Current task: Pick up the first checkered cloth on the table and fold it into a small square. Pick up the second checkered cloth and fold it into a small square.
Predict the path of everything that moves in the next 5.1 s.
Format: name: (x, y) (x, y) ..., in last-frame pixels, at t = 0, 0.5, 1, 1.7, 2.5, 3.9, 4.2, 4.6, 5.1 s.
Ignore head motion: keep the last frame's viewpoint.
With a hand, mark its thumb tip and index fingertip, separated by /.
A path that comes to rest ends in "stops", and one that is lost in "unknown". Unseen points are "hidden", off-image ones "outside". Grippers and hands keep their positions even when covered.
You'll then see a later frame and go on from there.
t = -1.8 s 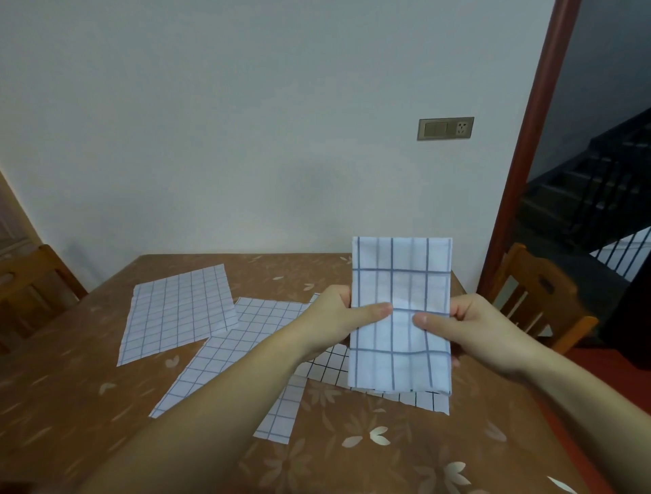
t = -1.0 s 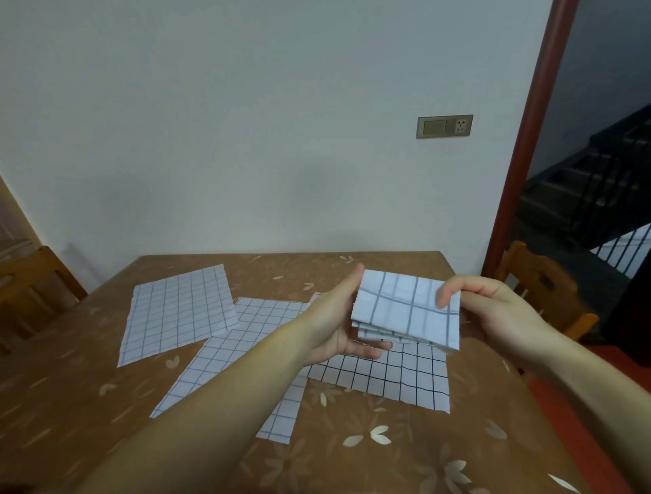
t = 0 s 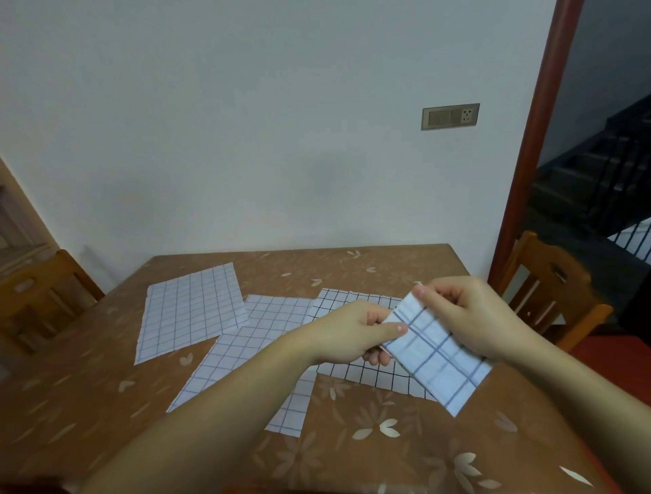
white checkered cloth: (435, 351) (378, 328) (366, 398) (354, 457) (346, 461) (346, 461) (346, 461) (346, 461) hidden
white checkered cloth: (368, 369) (368, 369) (368, 369) (368, 369) (368, 369) (432, 290) (486, 325) hidden hidden
left hand: (403, 323)/(406, 345) (338, 326)/(331, 351) (337, 414)/(344, 402) (328, 452)/(312, 422) (372, 332)/(359, 312) (375, 321)/(371, 317) (398, 366)/(386, 312) (375, 392)/(378, 400) (392, 383)/(369, 380)
right hand: (412, 285)/(425, 319) (381, 352)/(391, 370) (384, 415)/(385, 425) (380, 453)/(382, 446) (429, 340)/(433, 326) (411, 307)/(425, 317) (409, 298)/(432, 300) (389, 301)/(403, 303) (512, 432)/(505, 419)

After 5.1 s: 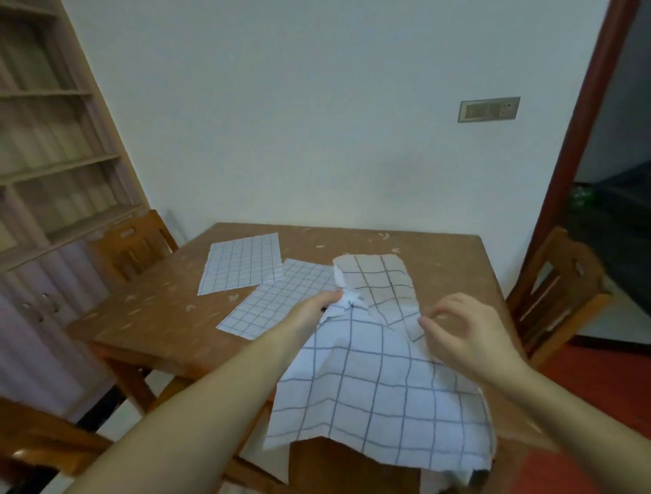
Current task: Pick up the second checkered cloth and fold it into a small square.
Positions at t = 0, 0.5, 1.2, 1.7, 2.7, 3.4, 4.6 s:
white checkered cloth: (378, 372) (343, 407) (256, 397) (223, 366) (222, 344) (279, 314) (233, 293)
left hand: (352, 284)/(346, 294) (354, 353)/(367, 341) (247, 325)/(252, 311) (205, 270)/(211, 278) (250, 250)/(239, 250) (221, 275)/(223, 263) (175, 257)/(190, 260)
right hand: (420, 319)/(424, 317) (371, 346)/(355, 340) (265, 325)/(276, 346) (240, 311)/(245, 323) (232, 273)/(239, 279) (301, 232)/(304, 259) (263, 223)/(271, 245)

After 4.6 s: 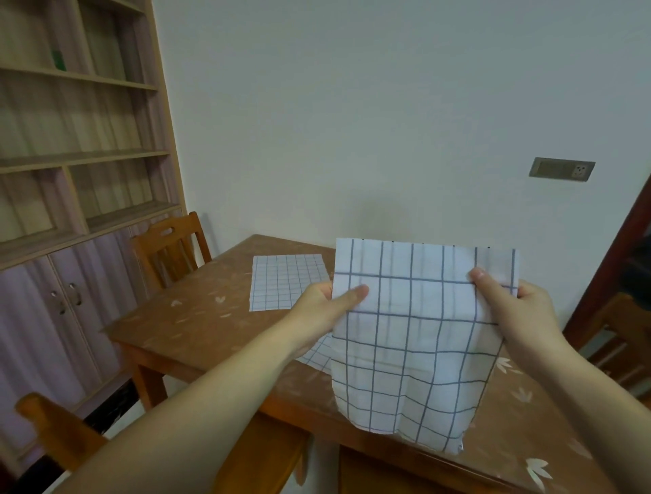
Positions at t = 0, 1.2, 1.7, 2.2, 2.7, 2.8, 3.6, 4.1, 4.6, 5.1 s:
white checkered cloth: (417, 336) (414, 396) (408, 345) (408, 364) (416, 393) (414, 388) (421, 347) (419, 350) (392, 356) (399, 381)
left hand: (366, 289)/(370, 292) (360, 345)/(363, 345) (344, 295)/(344, 294) (328, 308)/(321, 316) (411, 315)/(413, 317) (399, 310)/(402, 312) (394, 294)/(397, 301) (388, 308)/(388, 310) (366, 311)/(370, 307) (361, 309)/(372, 312)
right hand: (474, 267)/(465, 290) (476, 356)/(469, 355) (485, 325)/(479, 329) (457, 293)/(456, 299) (453, 338)/(450, 347) (468, 349)/(469, 361) (494, 328)/(488, 333) (495, 315)/(492, 307) (452, 332)/(449, 318) (449, 331)/(440, 348)

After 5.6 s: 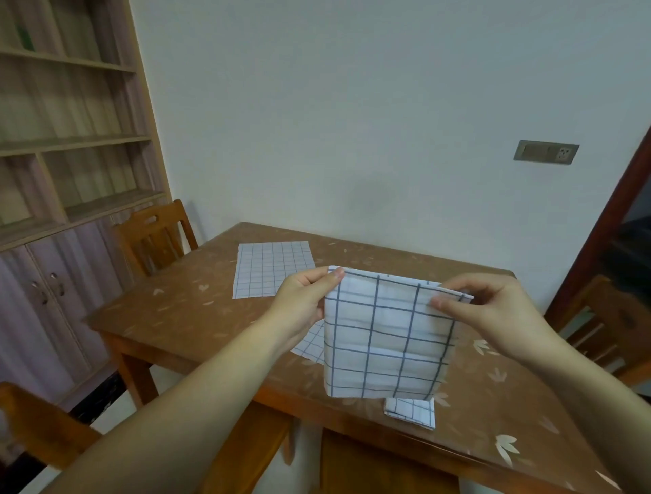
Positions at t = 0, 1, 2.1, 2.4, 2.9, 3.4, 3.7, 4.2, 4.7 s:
white checkered cloth: (389, 334) (381, 356) (393, 338) (397, 354) (428, 393) (391, 371) (388, 327) (413, 373) (543, 428)
left hand: (340, 272)/(353, 277) (363, 262)/(371, 289) (328, 286)/(346, 304) (358, 308)/(369, 308) (393, 320)/(401, 335) (359, 282)/(365, 303) (322, 263)/(365, 276) (392, 360)/(407, 340) (494, 358)/(520, 380)
right hand: (431, 300)/(431, 298) (402, 302)/(421, 320) (443, 313)/(410, 318) (452, 360)/(416, 335) (407, 304)/(415, 334) (408, 337)/(401, 358) (424, 320)/(414, 351) (431, 364)/(416, 362) (598, 421)/(594, 444)

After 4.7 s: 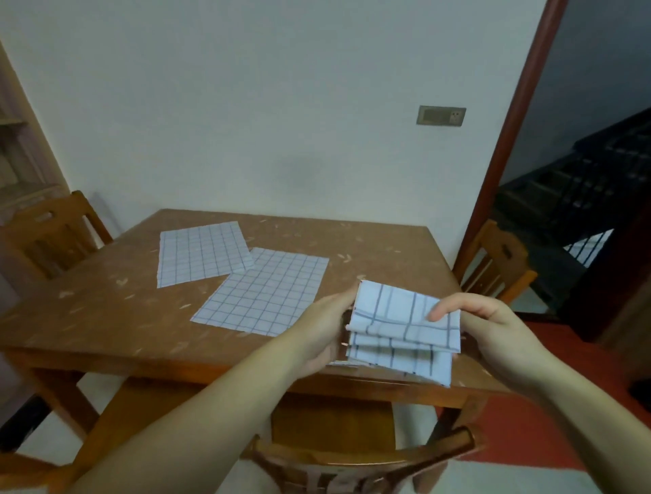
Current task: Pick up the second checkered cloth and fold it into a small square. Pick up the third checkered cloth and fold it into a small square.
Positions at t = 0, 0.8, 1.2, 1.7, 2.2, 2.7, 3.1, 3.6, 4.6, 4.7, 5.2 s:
white checkered cloth: (403, 328) outside outside (631, 263) (548, 235) (470, 253) (434, 265) (431, 262) hidden hidden hidden
left hand: (367, 283)/(390, 297) outside outside (610, 254)/(615, 264) (541, 230)/(542, 243) (479, 261)/(475, 259) (449, 266)/(445, 264) (441, 266)/(435, 269) (465, 342)/(429, 334) (443, 355)/(405, 346) (277, 349)/(247, 331)
right hand: (440, 314)/(430, 328) outside outside (631, 250)/(639, 265) (564, 236)/(563, 237) (481, 245)/(479, 244) (444, 257)/(442, 260) (438, 247)/(433, 249) (465, 274)/(436, 256) (446, 285)/(419, 267) (315, 305)/(311, 291)

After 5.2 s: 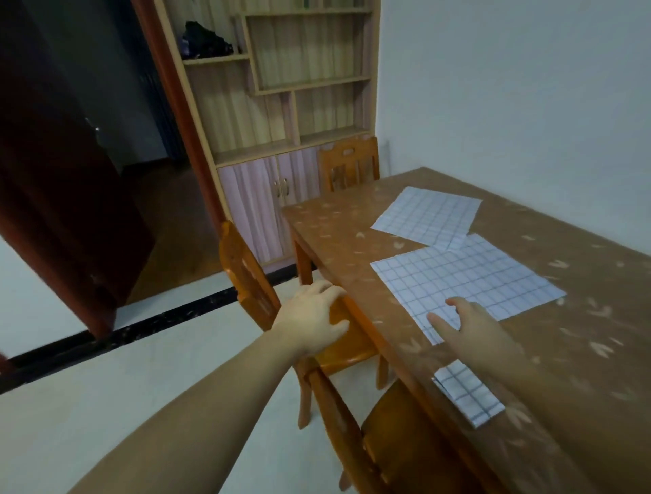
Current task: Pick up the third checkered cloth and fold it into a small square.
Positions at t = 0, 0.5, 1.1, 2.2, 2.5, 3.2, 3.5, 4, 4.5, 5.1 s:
white checkered cloth: (463, 282) (463, 282) (463, 282) (458, 280) (457, 281) (451, 256) (452, 244) (402, 271) (362, 233) (344, 213)
left hand: (353, 315)/(347, 284) (320, 243)/(329, 223) (379, 237)/(391, 225) (426, 282)/(440, 270) (431, 272)/(431, 272) (438, 228)/(437, 228) (415, 190)/(426, 181) (406, 205)/(406, 209) (374, 172)/(354, 171) (353, 134)/(360, 124)
right hand: (428, 310)/(447, 297) (399, 263)/(441, 258) (431, 263)/(464, 271) (432, 283)/(459, 291) (446, 287)/(446, 288) (448, 241)/(450, 250) (456, 216)/(455, 232) (421, 202)/(433, 218) (395, 173)/(391, 171) (366, 137)/(365, 133)

